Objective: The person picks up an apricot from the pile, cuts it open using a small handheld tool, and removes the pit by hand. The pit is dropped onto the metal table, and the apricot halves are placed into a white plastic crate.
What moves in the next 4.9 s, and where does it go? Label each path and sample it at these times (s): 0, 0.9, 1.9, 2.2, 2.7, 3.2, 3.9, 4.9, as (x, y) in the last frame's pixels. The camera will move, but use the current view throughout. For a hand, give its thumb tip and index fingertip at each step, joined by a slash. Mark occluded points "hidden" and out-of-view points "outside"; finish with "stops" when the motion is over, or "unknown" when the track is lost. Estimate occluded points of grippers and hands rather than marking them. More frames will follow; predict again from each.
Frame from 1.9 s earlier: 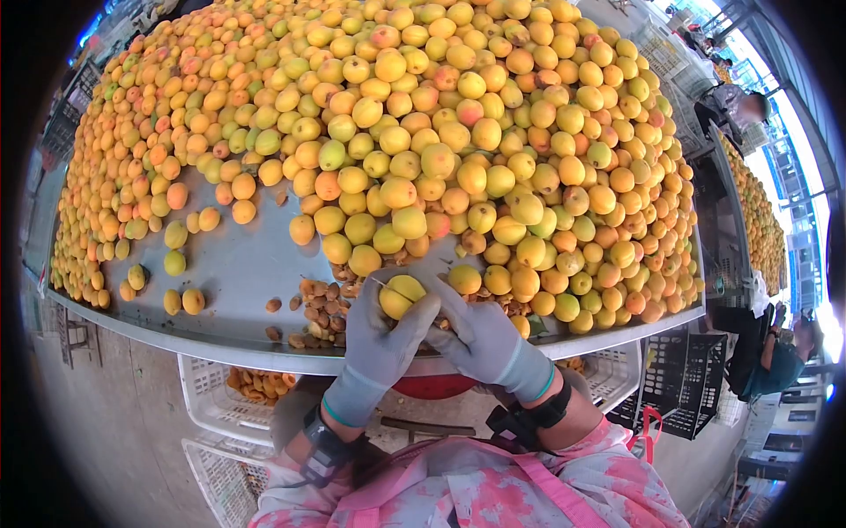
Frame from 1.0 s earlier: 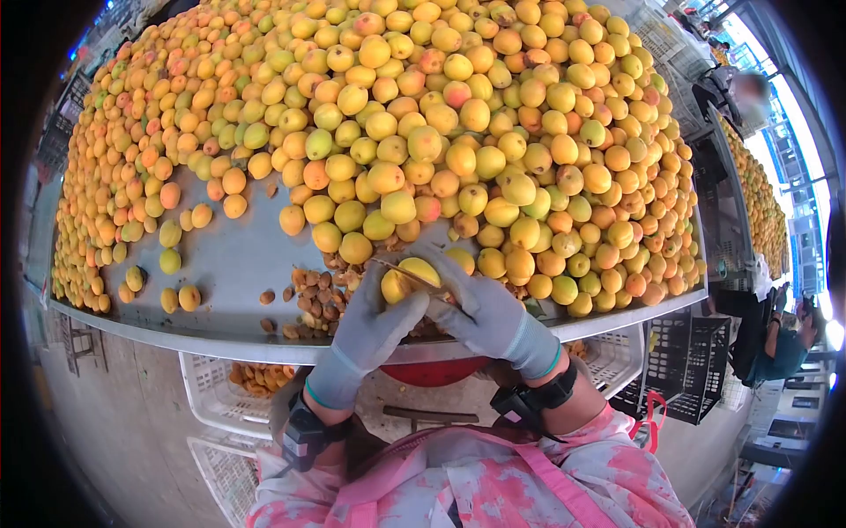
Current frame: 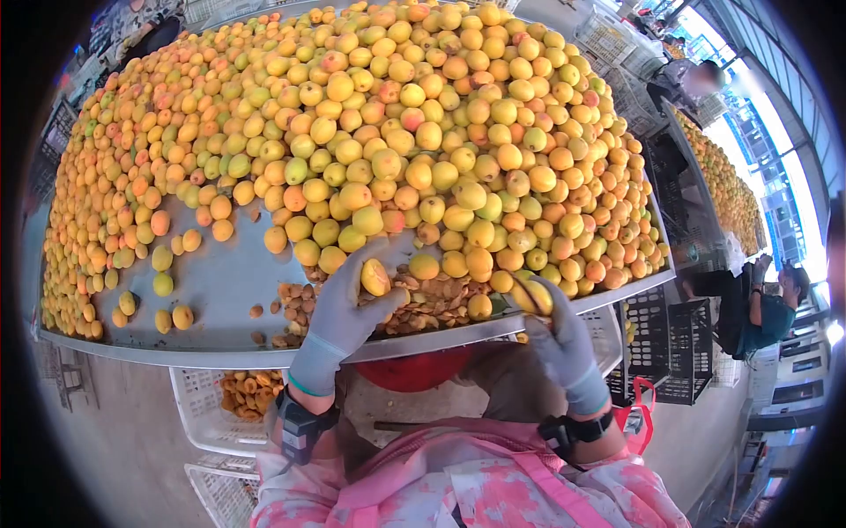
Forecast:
red-handled curved pitting knife: (537, 309) (523, 220) (461, 213) (460, 233) (508, 213) (404, 249) (404, 262) (563, 299)
yellow apricot: (375, 277) (401, 283) (391, 294) (403, 317) (386, 286) (369, 267) (370, 268) (535, 314)
left hand: (399, 295)/(382, 252) (429, 292)/(421, 267) (419, 293)/(417, 275) (414, 316)/(405, 288) (385, 275)/(397, 268) (400, 286)/(342, 220) (400, 284)/(338, 238) (315, 237)/(291, 214)
right hand: (526, 321)/(534, 284) (499, 193)/(488, 184) (445, 191)/(427, 223) (420, 237)/(412, 215) (484, 202)/(471, 209) (390, 250)/(385, 243) (397, 265)/(388, 272) (548, 302)/(543, 290)

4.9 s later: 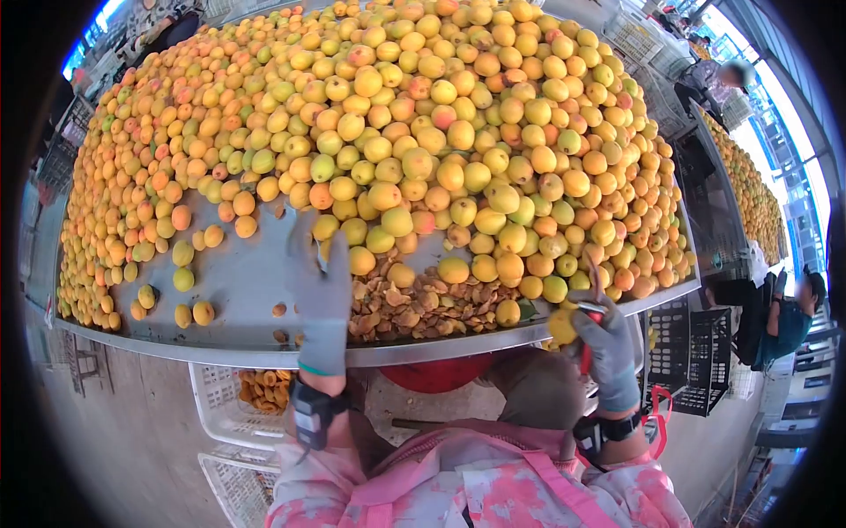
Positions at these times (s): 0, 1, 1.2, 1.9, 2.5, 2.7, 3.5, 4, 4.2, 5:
red-handled curved pitting knife: (594, 310) (517, 229) (505, 237) (462, 266) (459, 262) (475, 254) (427, 272) stops
yellow apricot: (361, 260) (402, 245) (414, 243) (421, 259) (402, 259) (391, 250) (397, 255) (404, 263) stops
left hand: (342, 238)/(317, 214) (405, 249)/(388, 224) (405, 247)/(401, 221) (417, 262)/(414, 241) (417, 271)/(410, 234) (384, 255)/(380, 224) (384, 260)/(400, 231) (397, 269)/(404, 241) (409, 278)/(408, 244) (407, 271)/(414, 248)
right hand: (578, 313)/(573, 300) (508, 227)/(492, 215) (502, 229)/(480, 222) (457, 263)/(447, 229) (456, 260)/(441, 243) (471, 252)/(455, 237) (426, 299)/(430, 240) (426, 299)/(436, 240) (428, 302)/(436, 243) (426, 296)/(429, 236)

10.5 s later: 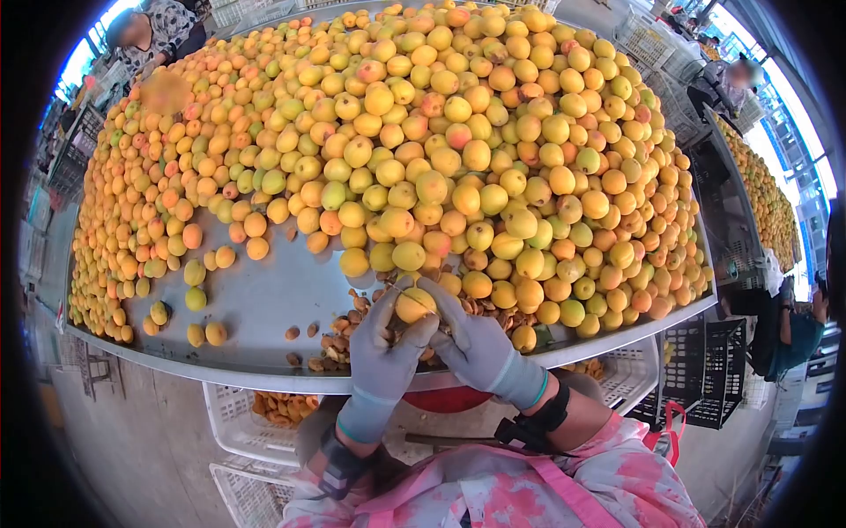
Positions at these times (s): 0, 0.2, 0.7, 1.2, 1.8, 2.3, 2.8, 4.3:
red-handled curved pitting knife: (436, 317) (427, 320) (439, 327) (447, 338) (449, 329) (450, 336) (446, 337) (514, 309)
yellow apricot: (415, 305) (409, 313) (420, 318) (433, 332) (430, 316) stops
left hand: (430, 318)/(409, 282) (437, 318)/(412, 290) (442, 324)/(430, 314) (454, 341)/(445, 325) (450, 325)/(437, 308) (450, 329)/(443, 313) (445, 325)/(435, 319) (438, 335)/(442, 289)
right hand: (432, 339)/(433, 274) (430, 345)/(431, 279) (437, 353)/(433, 287) (452, 360)/(441, 296) (446, 350)/(441, 283) (443, 350)/(440, 287) (437, 355)/(437, 288) (499, 326)/(493, 278)

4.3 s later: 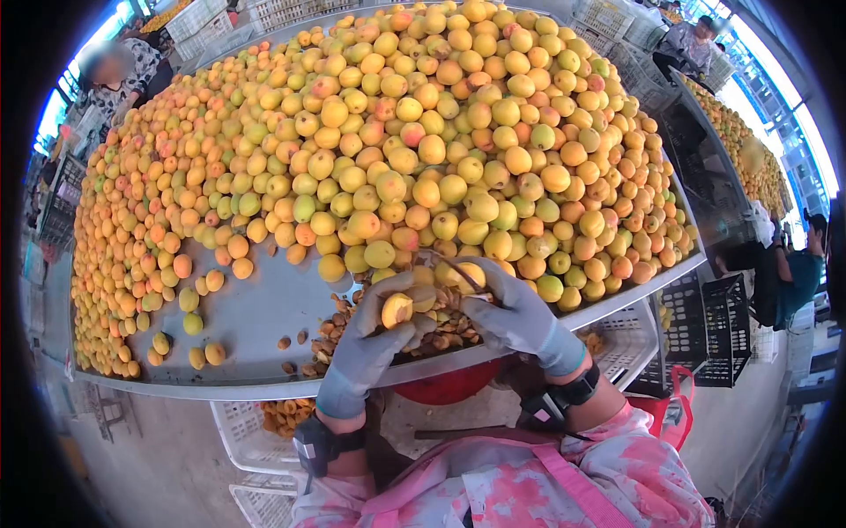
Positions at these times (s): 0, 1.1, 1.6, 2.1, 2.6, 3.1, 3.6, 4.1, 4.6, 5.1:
red-handled curved pitting knife: (477, 289) (641, 336) (513, 269) (464, 280) (472, 275) (440, 285) (466, 242) (453, 263) (447, 278) (453, 286)
yellow apricot: (397, 310) (431, 310) (422, 314) (409, 317) (411, 318) (412, 324) (419, 322) (423, 333) (420, 339) (423, 352)
left hand: (409, 323)/(408, 280) (437, 318)/(440, 288) (442, 323)/(441, 299) (437, 322)/(431, 304) (440, 320)/(434, 305) (443, 327)/(436, 308) (446, 326)/(447, 315) (421, 321)/(406, 297) (429, 330)/(433, 321) (429, 331)/(441, 332)
right hand: (464, 307)/(455, 263) (628, 343)/(638, 317) (473, 258)/(465, 220) (417, 286)/(409, 251) (437, 265)/(418, 248) (403, 311)/(398, 266) (446, 238)/(423, 258) (417, 261)/(410, 271) (407, 284)/(404, 282) (413, 307)/(412, 314)

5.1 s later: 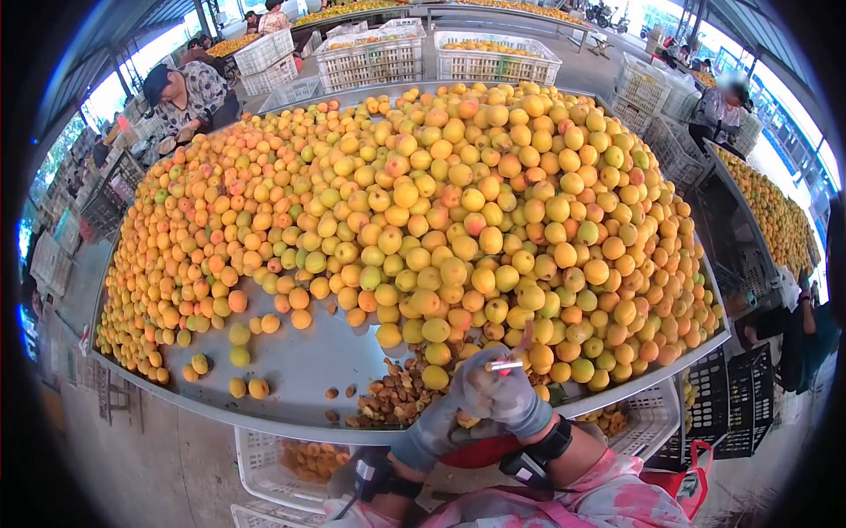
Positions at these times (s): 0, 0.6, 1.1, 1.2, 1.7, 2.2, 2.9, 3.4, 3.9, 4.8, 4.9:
red-handled curved pitting knife: (505, 366) (495, 337) (466, 354) (472, 350) (491, 336) (475, 362) (490, 338) (468, 364) (497, 333) (479, 358) (479, 360)
yellow apricot: (468, 417) (436, 363) (441, 361) (443, 366) (415, 358) (423, 360) hidden hidden hidden hidden hidden
yellow apricot: hidden (466, 371) (466, 371) (466, 371) (466, 371) (466, 371) (466, 371) (463, 372) (468, 356) (452, 358) (453, 358)
left hand: (477, 400)/(485, 402) (412, 350)/(438, 335) (440, 369)/(438, 339) (440, 368)/(441, 338) (396, 352)/(415, 334) (393, 358)/(409, 333) (294, 451)/(300, 444) (348, 404)/(352, 402) (445, 348)/(452, 334) (434, 358)/(452, 333) (434, 359)/(453, 335)
right hand: (471, 380)/(467, 385) (478, 338)/(465, 336) (452, 368)/(452, 347) (457, 364)/(453, 349) (471, 351)/(462, 350) (461, 376)/(459, 375) (480, 352)/(487, 338) (467, 379)/(476, 361) (487, 348)/(476, 344) (483, 366)/(472, 333) (481, 369)/(471, 340)

